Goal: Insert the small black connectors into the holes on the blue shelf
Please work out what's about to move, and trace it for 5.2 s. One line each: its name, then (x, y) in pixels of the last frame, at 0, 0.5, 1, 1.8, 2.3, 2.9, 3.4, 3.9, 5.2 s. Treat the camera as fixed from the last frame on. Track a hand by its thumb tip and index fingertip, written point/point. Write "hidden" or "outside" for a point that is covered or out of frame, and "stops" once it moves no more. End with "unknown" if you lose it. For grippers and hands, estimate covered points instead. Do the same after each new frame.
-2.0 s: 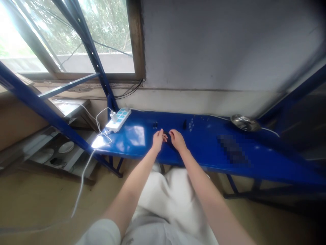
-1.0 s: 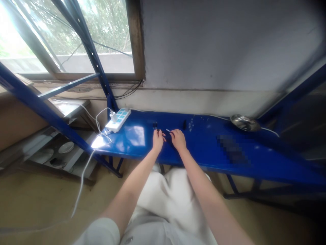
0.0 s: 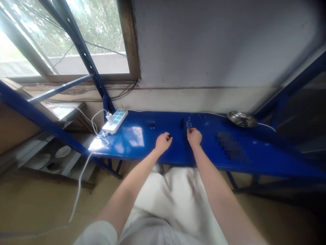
small black connector: (169, 136) (182, 127) (183, 128) (183, 128) (183, 128) (183, 128) (183, 128) (183, 128) hidden
small black connector: (154, 124) (154, 124) (154, 124) (160, 127) (164, 129) (162, 132) (159, 132) (162, 133) (183, 130)
small clear plastic tube: (154, 127) (154, 127) (154, 127) (162, 129) (168, 129) (166, 131) (163, 133) (168, 128) (189, 133)
left hand: (172, 138)/(171, 137) (183, 130)/(183, 130) (184, 130)/(182, 130) (158, 130)/(153, 121) (162, 129)/(163, 128) (159, 129)/(160, 132) (159, 130)/(158, 130) (164, 134)/(163, 133) (185, 132)/(183, 133)
right hand: (189, 130)/(189, 131) (189, 130)/(189, 131) (189, 131)/(188, 132) (192, 131)/(192, 130) (173, 128)/(173, 131) (169, 130)/(167, 132) (165, 133)/(162, 133) (169, 132)/(168, 131) (189, 134)/(189, 135)

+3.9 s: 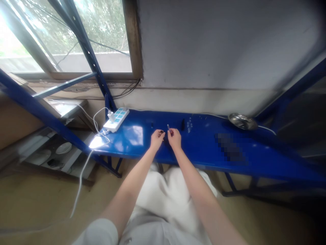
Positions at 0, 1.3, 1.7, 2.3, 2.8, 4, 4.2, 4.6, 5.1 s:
small black connector: (162, 132) (183, 130) stops
small clear plastic tube: (169, 127) (189, 133) stops
small black connector: (152, 125) (152, 125) (152, 125) (152, 125) (153, 122) (160, 130) stops
small clear plastic tube: (152, 127) (152, 127) (152, 127) (152, 127) hidden (163, 131) (163, 131) (162, 132) (169, 130)
left hand: (164, 133)/(163, 132) (185, 132)/(183, 133) (185, 131)/(183, 133) (173, 123)/(172, 122) (153, 124)/(153, 124) (160, 129)/(160, 129) (160, 129)/(159, 129) (157, 128)/(157, 129) (162, 130)/(161, 130)
right hand: (169, 132)/(168, 131) (190, 134)/(189, 135) (190, 134)/(189, 135) (191, 132)/(195, 131) (188, 131)/(189, 132) (166, 130)/(164, 130) (165, 131)/(164, 129) (164, 132)/(162, 132) (169, 131)/(169, 131)

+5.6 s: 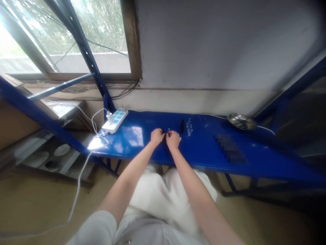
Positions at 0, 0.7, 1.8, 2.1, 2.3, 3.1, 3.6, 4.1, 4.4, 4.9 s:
small black connector: (162, 131) (162, 131) (158, 132) (160, 131) (160, 131) (159, 132) (161, 132) (161, 133) (161, 131) (153, 124)
small clear plastic tube: (169, 130) (168, 130) (167, 130) (165, 131) (165, 131) (164, 132) (165, 133) (163, 134) (163, 133) (153, 127)
left hand: (164, 134)/(163, 135) (161, 136)/(162, 127) (157, 133)/(157, 131) (158, 133)/(157, 131) (158, 133)/(157, 131) (157, 132)/(157, 131) (159, 134)/(161, 127) (161, 134)/(162, 132) (163, 133)/(162, 133) (154, 127)/(153, 128)

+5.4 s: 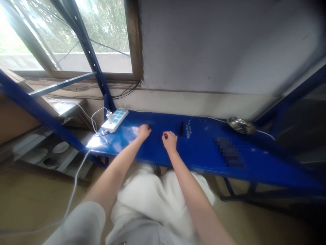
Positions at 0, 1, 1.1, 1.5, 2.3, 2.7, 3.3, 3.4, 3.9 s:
small black connector: (181, 133) (181, 133) (181, 133) (181, 133) (181, 133) (181, 134) (170, 132) (168, 132) (160, 128)
small clear plastic tube: (188, 137) (188, 137) (188, 137) (188, 137) (188, 137) (188, 136) (180, 135) (177, 135) (167, 133)
left hand: (150, 130)/(149, 130) (148, 137)/(149, 135) (150, 137)/(151, 135) (162, 139)/(165, 133) (180, 136)/(183, 132) (180, 135)/(182, 136) (172, 132)/(173, 132) (170, 132)/(170, 132) (160, 130)/(162, 128)
right hand: (165, 135)/(163, 135) (164, 136)/(162, 136) (164, 136)/(162, 136) (177, 140)/(175, 140) (188, 137)/(190, 137) (188, 137)/(189, 137) (181, 138)/(181, 140) (179, 137)/(178, 139) (169, 134)/(169, 137)

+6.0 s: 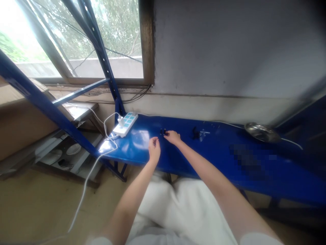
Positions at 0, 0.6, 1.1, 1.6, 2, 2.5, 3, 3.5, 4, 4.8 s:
small black connector: hidden hidden hidden (196, 134) (196, 134) (194, 135) (176, 135) (171, 133) (175, 132) (171, 136)
small clear plastic tube: hidden hidden hidden (204, 136) (204, 136) (207, 140) (215, 128) (179, 130) (179, 131) (174, 135)
left hand: (157, 140)/(158, 138) (159, 141)/(160, 139) (159, 141)/(161, 139) (186, 145)/(191, 136) (193, 140)/(197, 133) (192, 138)/(193, 139) (176, 135)/(175, 135) (170, 133)/(168, 134) (171, 135)/(170, 132) (166, 143)/(172, 137)
right hand: (165, 135)/(165, 133) (214, 116)/(211, 114) (207, 135)/(203, 129) (207, 136)/(207, 132) (207, 138)/(207, 135) (210, 142)/(206, 141) (214, 128)/(213, 127) (184, 128)/(185, 129) (180, 130)/(180, 131) (172, 138)/(172, 139)

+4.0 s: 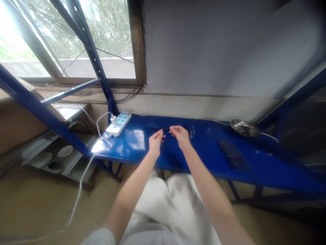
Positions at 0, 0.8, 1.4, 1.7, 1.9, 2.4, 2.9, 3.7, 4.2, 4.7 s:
small clear plastic tube: (170, 129) (165, 133) (161, 133) stops
left hand: (162, 133)/(162, 131) (158, 141)/(163, 135) (152, 140)/(156, 138) (152, 140)/(156, 138) (152, 140)/(156, 138) (160, 142)/(164, 141) (176, 144)/(179, 137) (188, 136)/(188, 134) stops
right hand: (170, 128)/(171, 128) (164, 136)/(164, 137) (161, 133)/(161, 134) (161, 134)/(161, 134) (162, 135)/(163, 133) (192, 138)/(193, 139) stops

